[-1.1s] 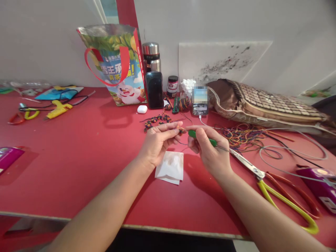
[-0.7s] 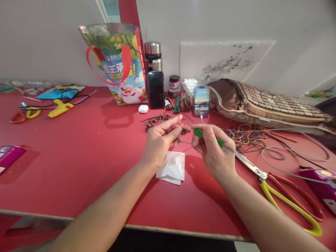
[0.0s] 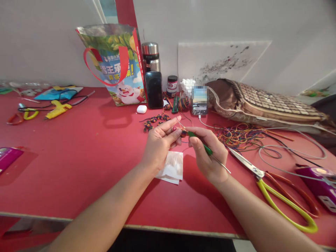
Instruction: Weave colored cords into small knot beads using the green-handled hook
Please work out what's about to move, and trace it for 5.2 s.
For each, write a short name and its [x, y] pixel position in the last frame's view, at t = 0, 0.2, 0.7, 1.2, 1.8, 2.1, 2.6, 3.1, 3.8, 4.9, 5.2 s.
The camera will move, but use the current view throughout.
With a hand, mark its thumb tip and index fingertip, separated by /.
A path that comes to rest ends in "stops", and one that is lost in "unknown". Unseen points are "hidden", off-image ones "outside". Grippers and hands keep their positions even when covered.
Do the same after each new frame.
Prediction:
green-handled crochet hook: [201, 143] [199, 144] [202, 141] [204, 139] [206, 138] [208, 138] [211, 135] [208, 133] [204, 140] [218, 134] [212, 134]
small multicolored cord knot bead with loose ends: [182, 132] [182, 132] [181, 131] [180, 131] [176, 128] [174, 129] [176, 134] [180, 129] [181, 129] [188, 144] [188, 142]
left hand: [186, 129]/[183, 117] [187, 130]/[181, 116] [184, 128]/[182, 118] [183, 126]/[182, 117] [179, 125]/[178, 114] [175, 125]/[177, 114] [182, 130]/[186, 122] [189, 130]/[186, 114] [189, 130]/[181, 111] [191, 147]/[198, 130] [193, 147]/[197, 130]
right hand: [190, 137]/[185, 131] [188, 137]/[184, 132] [192, 135]/[186, 130] [197, 134]/[190, 129] [198, 132]/[190, 128] [198, 132]/[190, 130] [205, 128]/[197, 133] [203, 123]/[194, 124] [192, 133]/[188, 129] [213, 115]/[205, 136] [212, 115]/[198, 135]

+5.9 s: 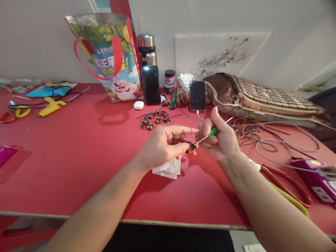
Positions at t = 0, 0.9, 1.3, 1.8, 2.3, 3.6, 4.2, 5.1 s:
green-handled crochet hook: [215, 130] [221, 129] [220, 129] [200, 144] [185, 149] [212, 129] [210, 125] [199, 126]
small multicolored cord knot bead with loose ends: [191, 146] [188, 140] [187, 140] [177, 131] [175, 125] [178, 139] [183, 136] [177, 124]
left hand: [195, 149]/[204, 132] [188, 141]/[193, 126] [186, 140]/[190, 126] [182, 128]/[182, 120] [177, 126]/[177, 116] [180, 142]/[195, 132] [187, 134]/[194, 119] [180, 124]/[177, 114]
right hand: [213, 102]/[206, 135] [220, 102]/[204, 130] [218, 105]/[202, 129] [182, 140]/[177, 133] [181, 139]/[168, 128] [197, 126]/[192, 132] [202, 121]/[193, 125] [193, 122]/[189, 123]

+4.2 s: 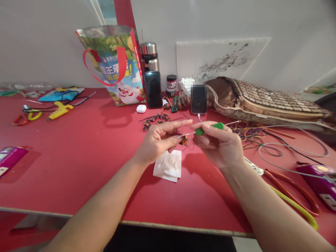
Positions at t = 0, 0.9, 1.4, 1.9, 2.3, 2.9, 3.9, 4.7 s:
green-handled crochet hook: [209, 129] [199, 129] [199, 135] [194, 135] [199, 130] [201, 132] [196, 137] [201, 134]
small multicolored cord knot bead with loose ends: [183, 139] [177, 127] [177, 131] [176, 132] [178, 128] [181, 131] [180, 131] [175, 130]
left hand: [187, 137]/[194, 122] [180, 128]/[177, 118] [182, 130]/[180, 119] [182, 130]/[177, 118] [179, 127]/[177, 115] [184, 129]/[181, 116] [183, 128]/[178, 116] [177, 127]/[175, 113]
right hand: [201, 125]/[193, 128] [192, 125]/[189, 127] [193, 130]/[190, 130] [190, 130]/[186, 130] [194, 125]/[191, 126] [197, 127]/[192, 127] [189, 130]/[186, 126] [195, 128]/[191, 124]

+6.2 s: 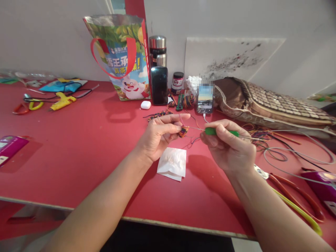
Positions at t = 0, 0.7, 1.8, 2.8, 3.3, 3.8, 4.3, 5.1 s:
green-handled crochet hook: [222, 132] [211, 131] [218, 132] [223, 132] [218, 139] [200, 149] [212, 149] [214, 149]
small multicolored cord knot bead with loose ends: [183, 131] [188, 129] [191, 135] [191, 135] [186, 131] [187, 128] [187, 131] [184, 131]
left hand: [182, 129]/[188, 116] [192, 125]/[189, 110] [197, 137]/[201, 119] [196, 140]/[201, 121] [191, 132]/[191, 115] [194, 128]/[191, 111] [191, 131]/[196, 115] [187, 132]/[196, 118]
right hand: [214, 126]/[210, 127] [207, 123]/[200, 123] [213, 115]/[207, 131] [217, 114]/[210, 131] [212, 124]/[199, 132] [186, 141]/[186, 130] [197, 139]/[190, 138] [203, 138]/[198, 147]

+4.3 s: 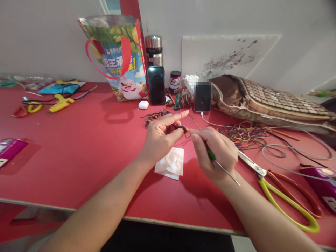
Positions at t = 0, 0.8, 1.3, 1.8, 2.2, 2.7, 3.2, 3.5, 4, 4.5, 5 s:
green-handled crochet hook: [207, 148] [208, 147] [222, 133] [221, 134] [220, 132] [208, 134] [205, 132] [206, 128] [205, 132] [203, 128] [202, 129]
small multicolored cord knot bead with loose ends: [183, 130] [180, 130] [183, 138] [182, 140] [186, 139] [183, 127] [184, 129] [185, 125] [184, 129] [185, 126] [183, 126]
left hand: [186, 130]/[191, 114] [183, 131]/[192, 117] [184, 138]/[197, 127] [183, 140]/[198, 129] [189, 137]/[197, 124] [189, 128]/[191, 121] [188, 129]/[190, 113] [187, 125]/[187, 113] [185, 125]/[186, 109] [186, 124]/[184, 108] [186, 124]/[182, 112]
right hand: [192, 138]/[185, 137] [197, 136]/[193, 146] [209, 115]/[204, 130] [207, 117]/[206, 133] [210, 116]/[203, 130] [205, 120]/[194, 128] [205, 124]/[195, 122] [204, 119]/[196, 117] [204, 127]/[196, 128] [204, 117]/[193, 119] [196, 123]/[191, 120]

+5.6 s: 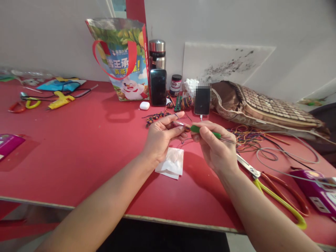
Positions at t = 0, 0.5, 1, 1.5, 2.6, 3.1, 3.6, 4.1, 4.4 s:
small multicolored cord knot bead with loose ends: [185, 128] [187, 127] [184, 129] [184, 130] [180, 129] [179, 128] [179, 126] [178, 126] [184, 129]
left hand: [188, 127]/[185, 114] [188, 125]/[185, 112] [186, 126]/[181, 112] [186, 128]/[182, 114] [183, 126]/[180, 111] [182, 125]/[179, 111] [182, 124]/[178, 111] [182, 124]/[179, 107] [186, 127]/[181, 108]
right hand: [200, 128]/[197, 126] [202, 122]/[197, 121] [197, 128]/[190, 125] [195, 130]/[188, 127] [198, 127]/[191, 122] [199, 127]/[192, 122] [200, 126]/[193, 123] [202, 126]/[194, 124] [195, 130]/[189, 127]

